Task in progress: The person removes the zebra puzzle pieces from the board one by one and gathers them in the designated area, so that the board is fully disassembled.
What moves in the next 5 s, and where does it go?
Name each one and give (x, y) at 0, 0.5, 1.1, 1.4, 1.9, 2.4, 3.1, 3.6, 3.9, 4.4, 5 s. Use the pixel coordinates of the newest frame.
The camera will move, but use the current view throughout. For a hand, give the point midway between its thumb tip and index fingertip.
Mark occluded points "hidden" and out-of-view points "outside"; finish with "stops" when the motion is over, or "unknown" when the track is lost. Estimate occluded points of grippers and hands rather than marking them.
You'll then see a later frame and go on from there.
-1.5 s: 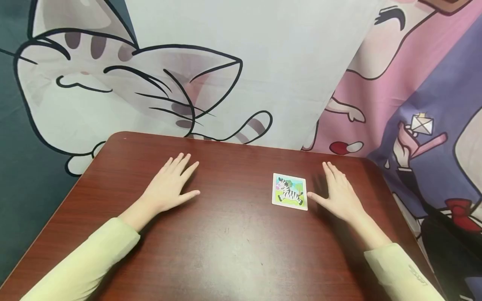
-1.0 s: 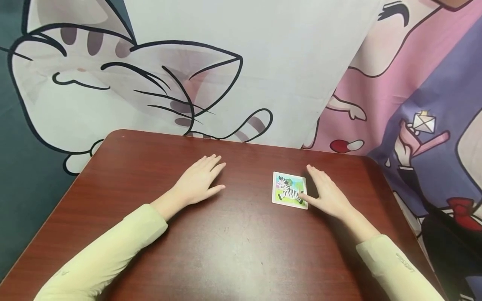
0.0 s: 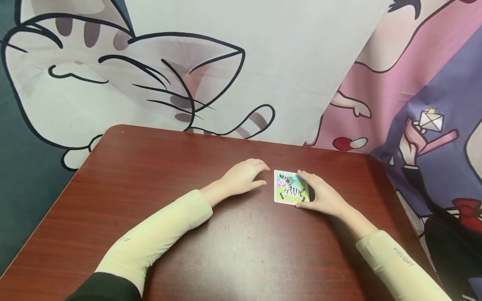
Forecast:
blue corner puzzle piece with zebra head: (282, 178) (282, 178) (281, 178) (281, 178) (281, 178) (282, 177) (280, 178) (274, 175) (258, 171) (234, 172) (218, 170)
left hand: (267, 177) (280, 177) (282, 177) (282, 178) (283, 178) (282, 177) (283, 173) (275, 169) (260, 166) (235, 168) (218, 166)

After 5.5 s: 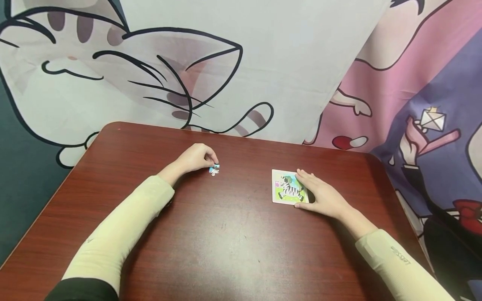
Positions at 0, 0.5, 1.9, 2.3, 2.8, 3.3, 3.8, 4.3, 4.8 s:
left hand: (213, 164) (218, 160) (278, 172) (282, 174) (283, 175) stops

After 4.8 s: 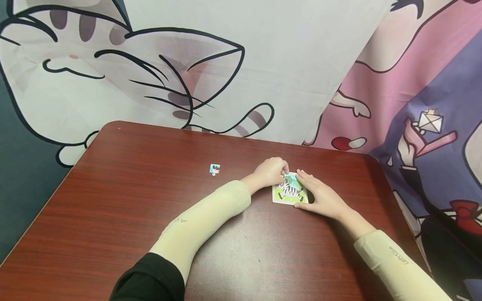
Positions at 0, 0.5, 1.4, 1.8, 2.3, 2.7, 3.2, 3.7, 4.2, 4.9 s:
blue-green edge puzzle piece with two tabs: (290, 178) (291, 178) (292, 178) (292, 178) (289, 177) (282, 177) (264, 177) (248, 174) (238, 170) (235, 170)
left hand: (285, 177) (288, 174) (290, 177) (289, 176) (286, 175) (277, 174) (260, 175) (244, 173) (234, 168) (231, 168)

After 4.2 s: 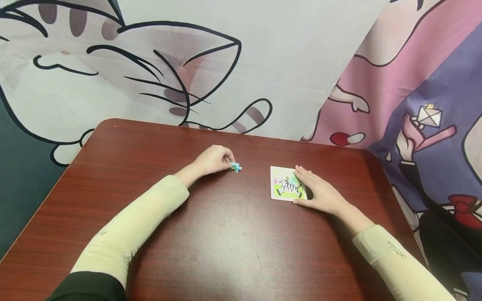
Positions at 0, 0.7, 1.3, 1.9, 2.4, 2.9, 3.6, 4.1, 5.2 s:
left hand: (232, 165) (229, 165) (229, 165) (229, 164) (232, 160) (257, 160) (279, 166) (288, 168) (291, 171)

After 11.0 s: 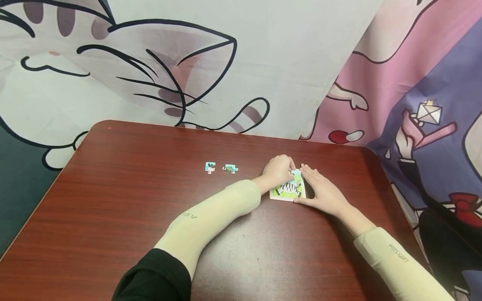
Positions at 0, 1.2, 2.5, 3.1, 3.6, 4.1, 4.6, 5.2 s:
corner puzzle piece with sky and green bush: (297, 175) (297, 175) (297, 175) (298, 174) (297, 174) (297, 175) (297, 175) (285, 171)
left hand: (293, 175) (295, 174) (294, 174) (295, 174) (295, 174) (295, 174) (295, 173) (283, 170)

